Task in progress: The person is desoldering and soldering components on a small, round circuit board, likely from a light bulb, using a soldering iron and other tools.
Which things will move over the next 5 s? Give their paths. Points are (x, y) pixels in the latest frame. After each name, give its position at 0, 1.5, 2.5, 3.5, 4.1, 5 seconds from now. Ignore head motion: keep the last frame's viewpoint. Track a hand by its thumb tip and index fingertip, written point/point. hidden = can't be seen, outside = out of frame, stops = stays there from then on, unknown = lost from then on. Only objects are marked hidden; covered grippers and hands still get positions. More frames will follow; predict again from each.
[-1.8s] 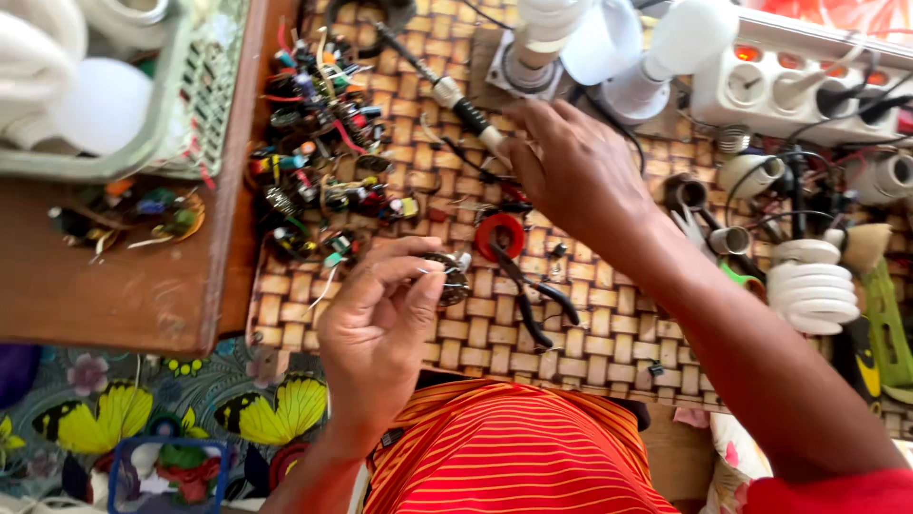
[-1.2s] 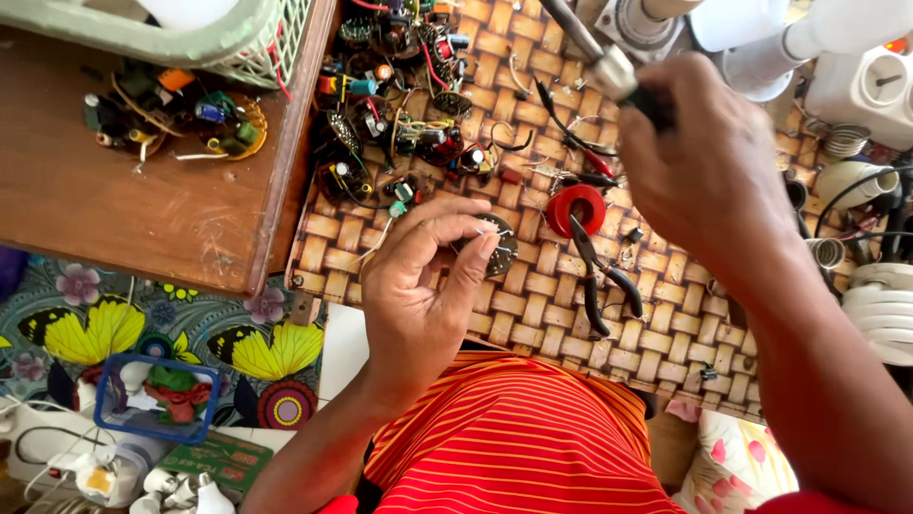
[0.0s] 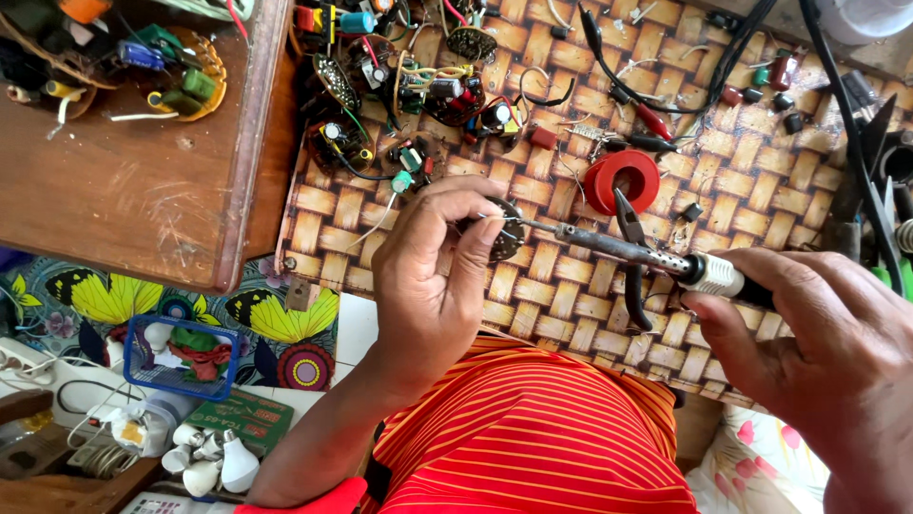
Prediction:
small round circuit board: (501, 230) (519, 231) (631, 216) (523, 210) stops
soldering iron: (713, 276) (749, 250) (707, 183) (744, 251) (723, 270) (714, 271)
left hand: (485, 220)/(493, 214) (502, 217)/(510, 209) (644, 241)/(643, 168) (521, 218)/(519, 201) (523, 218)/(518, 204) (516, 213)/(515, 201)
right hand: (693, 299)/(731, 260) (703, 277)/(753, 244) (642, 257)/(629, 182) (739, 273)/(741, 221) (715, 297)/(747, 260) (703, 291)/(727, 259)

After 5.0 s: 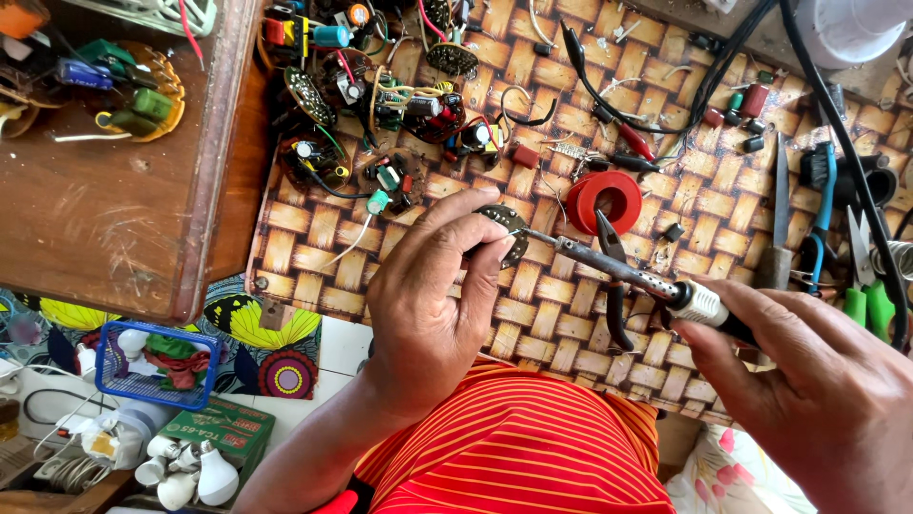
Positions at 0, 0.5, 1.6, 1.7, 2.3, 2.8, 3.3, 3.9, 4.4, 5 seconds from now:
small round circuit board: (501, 236) (499, 235) (631, 272) (634, 273) (633, 275) (626, 277) (620, 269) (625, 275) (628, 268) (617, 267)
soldering iron: (696, 303) (696, 306) (703, 247) (707, 247) (685, 253) (681, 256) (677, 251) (713, 242) (708, 245) (692, 242)
left hand: (498, 241)/(497, 229) (491, 239)/(495, 228) (539, 231)/(542, 204) (573, 277)/(578, 236) (617, 281)/(623, 261) (571, 242)/(584, 244) (587, 264)/(592, 245) (609, 272)/(618, 252) (607, 271)/(617, 248) (601, 269)/(602, 252)
right hand: (686, 317)/(709, 286) (677, 322)/(715, 289) (631, 324)/(646, 242) (634, 327)/(645, 240) (610, 323)/(647, 244) (608, 325)/(645, 238) (604, 312)/(650, 238) (653, 269)/(659, 275) (650, 270)/(651, 267) (641, 273)/(634, 264)

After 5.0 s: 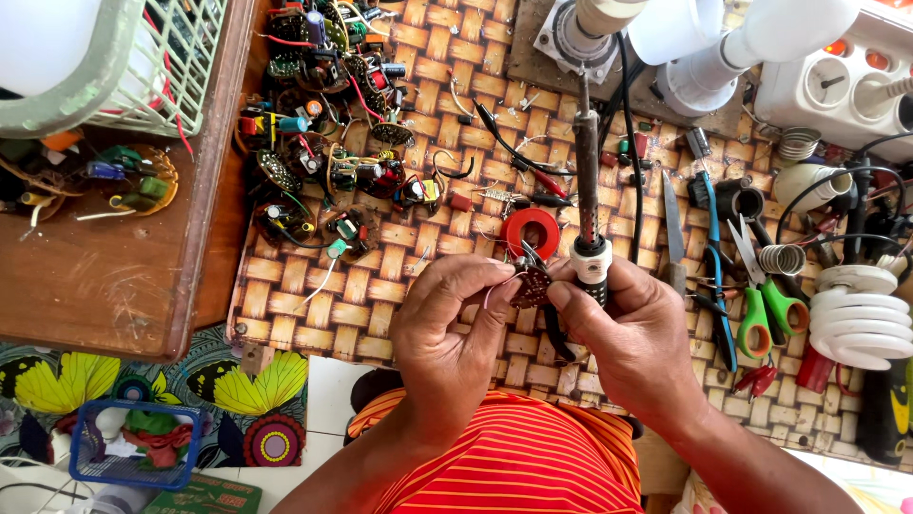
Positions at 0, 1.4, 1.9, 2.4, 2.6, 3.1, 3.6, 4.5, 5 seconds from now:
small round circuit board: (529, 284) (458, 264) (456, 264) (454, 262) (454, 263) (455, 262) (454, 262) stops
soldering iron: (591, 260) (635, 292) (627, 301) (623, 299) stops
left hand: (510, 285)/(507, 271) (445, 269)/(445, 257) (439, 268)/(441, 260) (436, 267)/(438, 259) (436, 267)/(438, 259) (433, 269)/(438, 259) stops
right hand: (556, 289)/(551, 283) (627, 305)/(643, 280) (613, 321)/(639, 289) (609, 312)/(636, 288) (608, 311)/(635, 285) (602, 313)/(634, 287) stops

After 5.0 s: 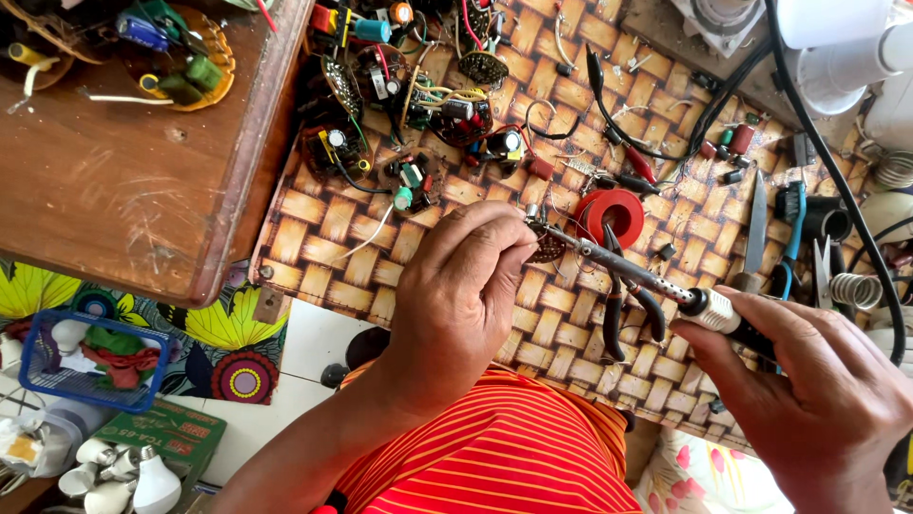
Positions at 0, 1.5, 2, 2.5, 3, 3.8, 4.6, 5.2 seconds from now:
small round circuit board: (545, 241) (565, 252) (576, 260) (582, 265) (616, 311) (615, 309) (602, 307) (555, 278)
soldering iron: (710, 310) (743, 282) (759, 293) (760, 269) (670, 281) (663, 278) (667, 281) (743, 320)
left hand: (523, 245)/(526, 228) (587, 289)/(562, 232) (559, 271)/(562, 242) (562, 286)/(566, 266) (613, 328)/(616, 280) (628, 336)/(609, 284) (588, 308)/(594, 296) (542, 270)/(548, 252)
right hand: (679, 318)/(735, 305) (720, 300)/(742, 280) (735, 319)/(757, 280) (749, 291)/(776, 262) (630, 315)/(640, 313) (624, 312)/(635, 311) (613, 306)/(629, 304) (722, 337)/(751, 306)

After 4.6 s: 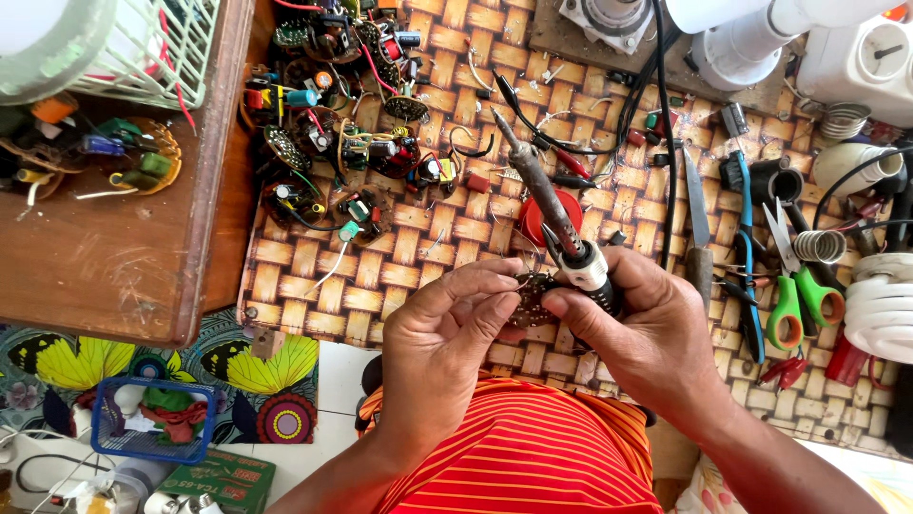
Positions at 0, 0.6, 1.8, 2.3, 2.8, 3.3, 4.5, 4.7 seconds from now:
small round circuit board: (532, 300) (463, 280) (462, 288) (465, 290) (470, 290) (469, 290) (629, 313) (650, 318)
soldering iron: (583, 267) (668, 292) (651, 303) (650, 308) (671, 287) (588, 90) (519, 42) (519, 42)
left hand: (509, 302)/(512, 290) (451, 274)/(455, 258) (447, 275)/(457, 261) (451, 281)/(460, 267) (445, 281)/(454, 269) (433, 272)/(441, 258) (598, 280)/(598, 274) (610, 288)/(607, 281)
right hand: (550, 297)/(568, 293) (652, 311)/(679, 278) (627, 322)/(658, 293) (624, 333)/(664, 298) (651, 305)/(684, 278) (612, 130)/(603, 87) (617, 349)/(664, 275) (647, 358)/(675, 283)

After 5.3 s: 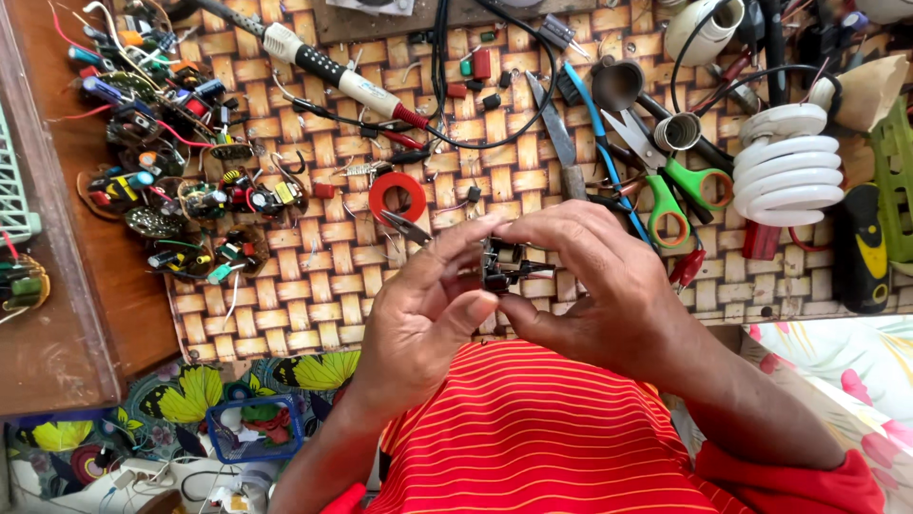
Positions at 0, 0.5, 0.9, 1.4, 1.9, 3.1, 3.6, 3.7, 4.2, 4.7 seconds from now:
small round circuit board: (501, 266) (475, 262) (471, 264) (475, 264) (468, 259) (470, 272) (472, 273) (471, 273) (475, 273) (480, 271)
left hand: (488, 301)/(492, 225) (455, 280)/(462, 230) (454, 280)/(461, 230) (459, 281)/(465, 230) (450, 275)/(457, 226) (451, 308)/(445, 242) (469, 316)/(438, 257) (465, 315)/(438, 255) (463, 314)/(447, 253) (460, 311)/(440, 249)
right hand: (494, 293)/(505, 233) (541, 266)/(536, 243) (549, 269)/(533, 251) (539, 262)/(532, 255) (534, 267)/(524, 257) (480, 320)/(495, 238) (498, 307)/(486, 236) (494, 302)/(486, 236) (488, 318)/(495, 239) (494, 314)/(506, 238)

